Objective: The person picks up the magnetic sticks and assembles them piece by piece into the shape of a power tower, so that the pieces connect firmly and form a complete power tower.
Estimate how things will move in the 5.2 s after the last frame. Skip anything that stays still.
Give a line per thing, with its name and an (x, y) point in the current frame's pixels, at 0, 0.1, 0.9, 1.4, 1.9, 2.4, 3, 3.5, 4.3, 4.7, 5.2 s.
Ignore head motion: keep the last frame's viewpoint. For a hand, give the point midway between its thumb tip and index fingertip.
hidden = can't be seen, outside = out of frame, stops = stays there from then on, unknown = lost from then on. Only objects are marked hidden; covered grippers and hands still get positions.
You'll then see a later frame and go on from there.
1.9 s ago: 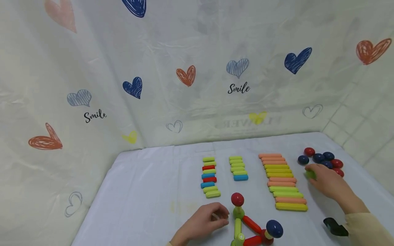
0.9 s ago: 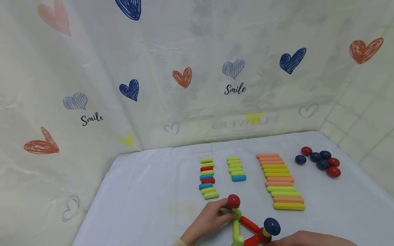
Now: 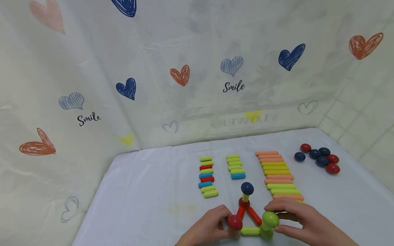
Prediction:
magnetic stick-and-ball tower: (249, 219) (249, 219) (249, 224) (249, 224) (249, 224) (248, 224) (248, 224) (243, 221) (243, 221) (240, 215) (240, 214)
lime green ball: (270, 219) (269, 219) (269, 218) (268, 218) (268, 218) (269, 218) (267, 221) (260, 222) (255, 231) (247, 225) (246, 223)
long yellow stick: (289, 204) (289, 204) (287, 203) (287, 203) (286, 206) (277, 207) (255, 207) stops
long peach stick: (288, 197) (288, 197) (288, 197) (288, 197) (288, 197) (288, 197) (288, 197) (288, 197) (288, 197) (282, 199) (276, 198)
left hand: (242, 229) (243, 231) (242, 208) (246, 207) (245, 207) (241, 235) (243, 238) (233, 223) (231, 219) (228, 210) (229, 208)
right hand: (277, 218) (275, 219) (279, 213) (295, 206) (295, 210) (284, 211) (264, 211) (260, 211) (264, 213) (289, 203) (279, 199)

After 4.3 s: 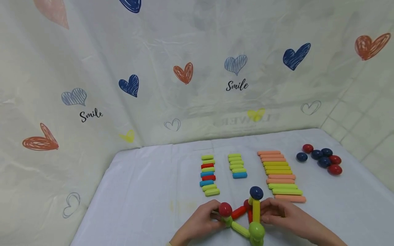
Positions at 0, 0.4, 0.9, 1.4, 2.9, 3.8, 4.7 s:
magnetic stick-and-ball tower: (244, 220) (241, 214) (242, 213) (244, 210) (246, 215) stops
lime green ball: (257, 230) (248, 224) (247, 222) (243, 218) (230, 208) (230, 205) (229, 203)
long yellow stick: (256, 211) (255, 208) (256, 208) (256, 208) (248, 221) stops
long peach stick: (291, 199) (285, 199) (279, 198) (270, 201) (253, 202) stops
left hand: (233, 218) (230, 209) (231, 207) (230, 202) (240, 223) (243, 219) (239, 219)
right hand: (266, 213) (290, 203) (281, 199) (273, 193) (256, 199) (254, 192) (262, 184)

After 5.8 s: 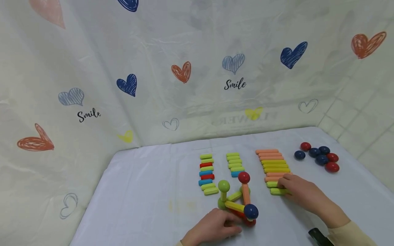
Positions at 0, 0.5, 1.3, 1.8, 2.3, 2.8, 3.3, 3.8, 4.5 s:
magnetic stick-and-ball tower: (238, 204) (239, 203) (248, 213) (249, 213) (247, 214) (248, 214) (248, 214) (247, 215) (234, 212)
lime green ball: (223, 186) (224, 186) (239, 185) (240, 186) (246, 184) (246, 184) (245, 183) (245, 182) (241, 184)
long yellow stick: (235, 206) (236, 207) (236, 207) (237, 207) (237, 201) (238, 202) (238, 202) (238, 201) (228, 197)
long peach stick: (246, 195) (246, 195) (254, 213) (255, 215) (249, 215) (250, 216) (250, 218) (250, 218) (230, 215)
long lime green stick: (283, 191) (263, 186) (270, 200) (254, 192) (255, 196) (255, 197) (253, 199) (254, 199) (243, 201)
left hand: (248, 230) (228, 206) (234, 207) (248, 237) (242, 229) (243, 185) (252, 184) (235, 206) (223, 214)
right hand: (286, 195) (265, 185) (271, 196) (258, 192) (260, 197) (259, 197) (259, 199) (272, 186) (274, 174)

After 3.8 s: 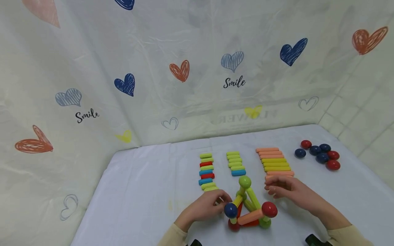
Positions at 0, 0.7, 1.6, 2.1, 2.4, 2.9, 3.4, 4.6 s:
magnetic stick-and-ball tower: (247, 214) (234, 211) (229, 210) (229, 211) (229, 211) (229, 211) (231, 212) (233, 216)
lime green ball: (245, 182) (241, 183) (242, 187) (243, 187) (242, 188) (242, 189) (246, 194) (255, 208)
long yellow stick: (238, 201) (228, 197) (226, 196) (226, 196) (226, 196) (226, 197) (229, 199) (235, 206)
long peach stick: (250, 217) (230, 214) (223, 214) (223, 213) (223, 213) (223, 213) (223, 215) (224, 217)
long lime green stick: (254, 199) (243, 201) (240, 204) (240, 204) (240, 203) (240, 204) (241, 209) (245, 222)
short blue stick: (238, 173) (238, 173) (240, 179) (243, 173) (244, 177) (244, 179) (248, 184) (257, 200)
short lime green stick: (238, 168) (238, 168) (238, 168) (238, 168) (238, 168) (238, 168) (237, 169) (224, 184)
left hand: (235, 205) (223, 214) (221, 210) (221, 210) (221, 210) (220, 210) (221, 209) (226, 205)
right hand: (272, 185) (274, 173) (246, 181) (248, 173) (248, 178) (248, 167) (243, 172) (229, 183)

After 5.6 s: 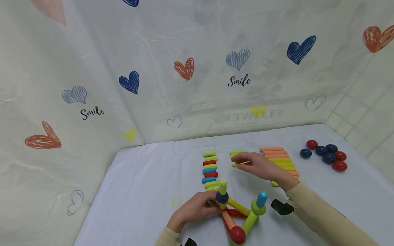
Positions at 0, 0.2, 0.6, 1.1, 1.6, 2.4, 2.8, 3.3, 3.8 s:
magnetic stick-and-ball tower: (238, 219) (239, 221) (240, 227) (241, 228) (242, 226) (244, 215) stops
lime green ball: (259, 208) (259, 208) (257, 208) (257, 208) (261, 209) (239, 185) (239, 185) (239, 185) (232, 193)
long yellow stick: (239, 207) (239, 210) (238, 217) (238, 217) (241, 215) (235, 206) (235, 206) (235, 206) (233, 212)
long peach stick: (228, 219) (231, 225) (236, 238) (236, 237) (238, 235) (248, 221) (248, 221) (248, 221) (253, 223)
long lime green stick: (249, 223) (251, 224) (255, 227) (255, 227) (257, 227) (250, 201) (250, 201) (249, 201) (247, 204)
short blue stick: (262, 200) (261, 199) (259, 199) (259, 199) (264, 200) (239, 176) (238, 175) (238, 176) (231, 183)
short lime green stick: (223, 187) (222, 193) (221, 206) (221, 206) (224, 202) (227, 209) (227, 209) (227, 209) (236, 224)
short lime green stick: (236, 164) (237, 164) (251, 175) (272, 211) (269, 214) (254, 186) (271, 196) (271, 202) (269, 196)
left hand: (229, 209) (228, 215) (229, 226) (230, 226) (230, 222) (233, 216) (236, 192) (240, 192) (240, 200)
right hand: (239, 167) (246, 169) (254, 178) (268, 205) (265, 207) (258, 184) (276, 195) (276, 202) (275, 197)

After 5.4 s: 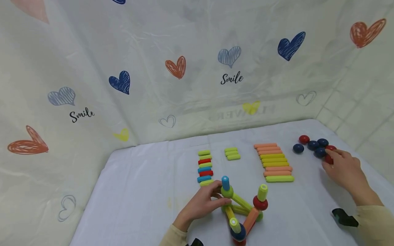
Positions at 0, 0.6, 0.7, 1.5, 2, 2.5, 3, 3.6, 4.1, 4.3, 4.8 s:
red ball: (329, 159) (302, 162) (289, 160) (227, 173) stops
dark blue ball: (320, 152) (320, 152) (320, 152) (320, 152) (320, 152) (320, 152) (315, 151) (309, 148) (306, 147) (302, 152) (301, 150)
left hand: (236, 196) (233, 203) (233, 204) unknown
right hand: (331, 159) (304, 164) (292, 161) (233, 175) (246, 165) (320, 148) (320, 156) (322, 153) (313, 152) (310, 154) (303, 152)

